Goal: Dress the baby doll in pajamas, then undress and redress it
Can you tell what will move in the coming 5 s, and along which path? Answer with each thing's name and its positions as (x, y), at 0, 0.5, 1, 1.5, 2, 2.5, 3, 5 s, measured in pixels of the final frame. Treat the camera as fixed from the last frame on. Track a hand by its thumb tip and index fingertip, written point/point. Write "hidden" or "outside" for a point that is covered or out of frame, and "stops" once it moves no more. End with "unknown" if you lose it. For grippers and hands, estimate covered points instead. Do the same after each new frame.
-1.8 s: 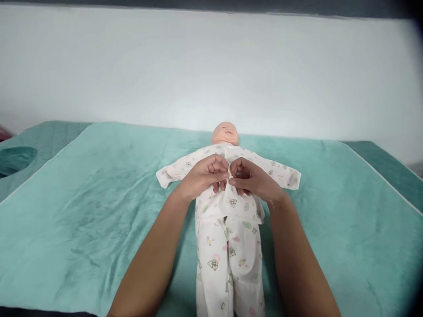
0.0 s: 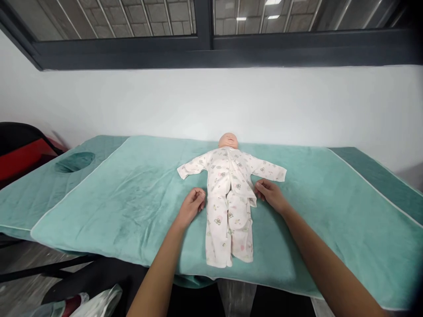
left hand: (207, 194)/(205, 200) (202, 195)/(201, 199) (188, 182)/(186, 182) (180, 173)/(177, 166) (175, 176)/(172, 168) stops
right hand: (256, 184)/(257, 192) (249, 203)/(244, 194) (269, 183)/(267, 184) (282, 164)/(283, 164) (272, 169)/(273, 167) (244, 251)/(244, 235) (255, 287)/(251, 292) (232, 280)/(248, 213)

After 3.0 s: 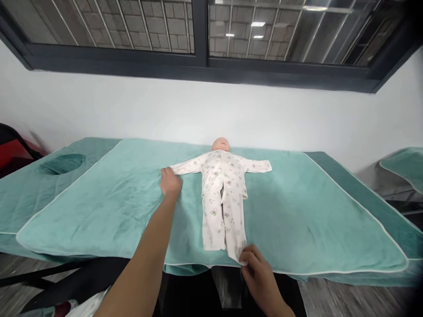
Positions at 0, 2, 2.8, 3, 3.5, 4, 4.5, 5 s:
white pajama top with teal prints: hidden hidden (281, 198) (282, 199) (279, 187) stops
right hand: (247, 263)/(243, 267) (229, 246)/(240, 199) (277, 196)/(281, 181) (277, 196)/(281, 180) (222, 155)/(224, 156) (229, 153)/(228, 158) (224, 162)/(227, 167) (226, 159)/(227, 164)

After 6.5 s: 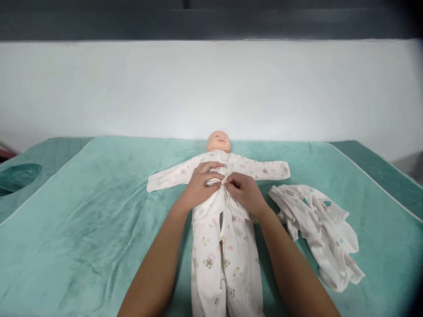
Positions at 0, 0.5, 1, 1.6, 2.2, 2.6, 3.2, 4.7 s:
floral pajama top: (223, 186) (223, 186) (224, 178) (221, 180) (218, 181) (192, 192) (192, 191) (257, 188)
left hand: (219, 182)/(225, 182) (214, 184)/(222, 184) (152, 171)/(149, 169) (191, 160)/(192, 161) (182, 164)/(185, 166) (181, 165)/(184, 168) (175, 166)/(180, 162) (251, 171)/(246, 160)
right hand: (228, 185)/(230, 190) (234, 175)/(235, 181) (290, 164)/(288, 166) (252, 165)/(253, 159) (253, 174)/(254, 166) (186, 172)/(187, 170) (190, 174)/(190, 169) (261, 165)/(257, 165)

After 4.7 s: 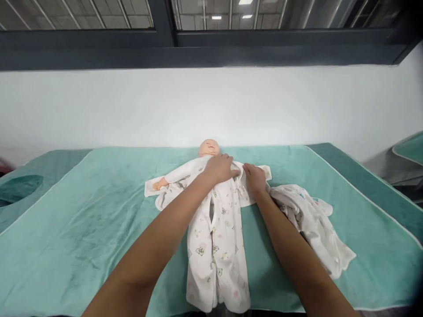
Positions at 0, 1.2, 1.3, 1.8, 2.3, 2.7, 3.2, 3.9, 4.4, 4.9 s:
baby doll: (211, 180) (195, 178) (200, 180) (207, 181) stops
floral pajama top: (243, 188) (235, 183) (238, 185) stops
floral pajama pants: (217, 240) (217, 240) (217, 240) (217, 240) (208, 238) (209, 245) (210, 250) (214, 264) (214, 263) (220, 303)
left hand: (234, 171)/(230, 163) (226, 160)/(223, 156) (230, 166)/(227, 160) (184, 177)/(184, 172) (189, 197)/(185, 184) (187, 204)/(185, 197) (187, 213)/(179, 212) (190, 244)/(188, 234) outside/(205, 249) outside/(205, 288)
right hand: (245, 167)/(242, 167) (258, 163)/(256, 170) (259, 162)/(255, 167) (235, 173)/(233, 169) (218, 182)/(222, 178) (222, 185)/(228, 187) (220, 196)/(231, 198) (227, 238)/(234, 229) (227, 315)/(222, 237) outside/(234, 291)

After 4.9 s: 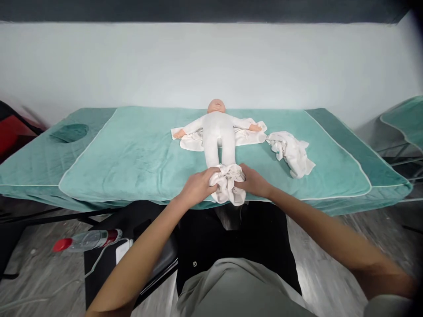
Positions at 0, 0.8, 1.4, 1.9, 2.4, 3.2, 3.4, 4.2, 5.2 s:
baby doll: (218, 130) (218, 130) (217, 131) (216, 132) (218, 133) (152, 123) stops
floral pajama top: (239, 136) (239, 136) (239, 136) (239, 136) (239, 136) (239, 136) (239, 136) (223, 141) (166, 195)
floral pajama pants: (227, 183) (226, 115) (228, 137) (192, 164) (190, 163) (190, 163) (190, 163) (230, 141) (162, 201)
left hand: (217, 185)/(220, 171) (171, 9)/(200, 32) (228, 125)/(223, 116) (193, 142)/(188, 136) (210, 136)/(218, 142) (144, 130)/(154, 135) (140, 131)/(140, 129) (216, 119)/(216, 111) unknown
right hand: (233, 183)/(236, 175) (272, 19)/(259, 60) (230, 71)/(239, 75) (225, 118)/(228, 116) (219, 112)/(221, 111) (157, 108)/(161, 103) (185, 114)/(193, 120) (222, 127)/(219, 116) (237, 150)/(234, 148)

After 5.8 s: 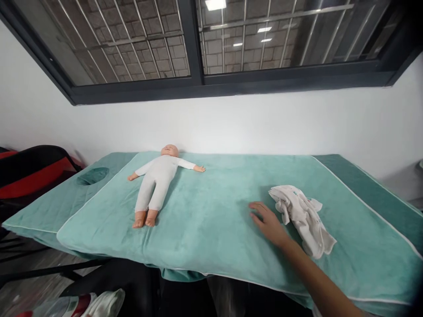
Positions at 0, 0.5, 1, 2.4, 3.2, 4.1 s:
white pajama top with teal prints: (303, 217) (295, 216) (242, 229) (206, 213) (209, 229) (223, 206)
right hand: (253, 214)/(248, 210) (296, 205)/(306, 214) (253, 188)/(258, 191) (300, 220)/(303, 212) (238, 175)/(225, 166) (259, 184)/(251, 178)

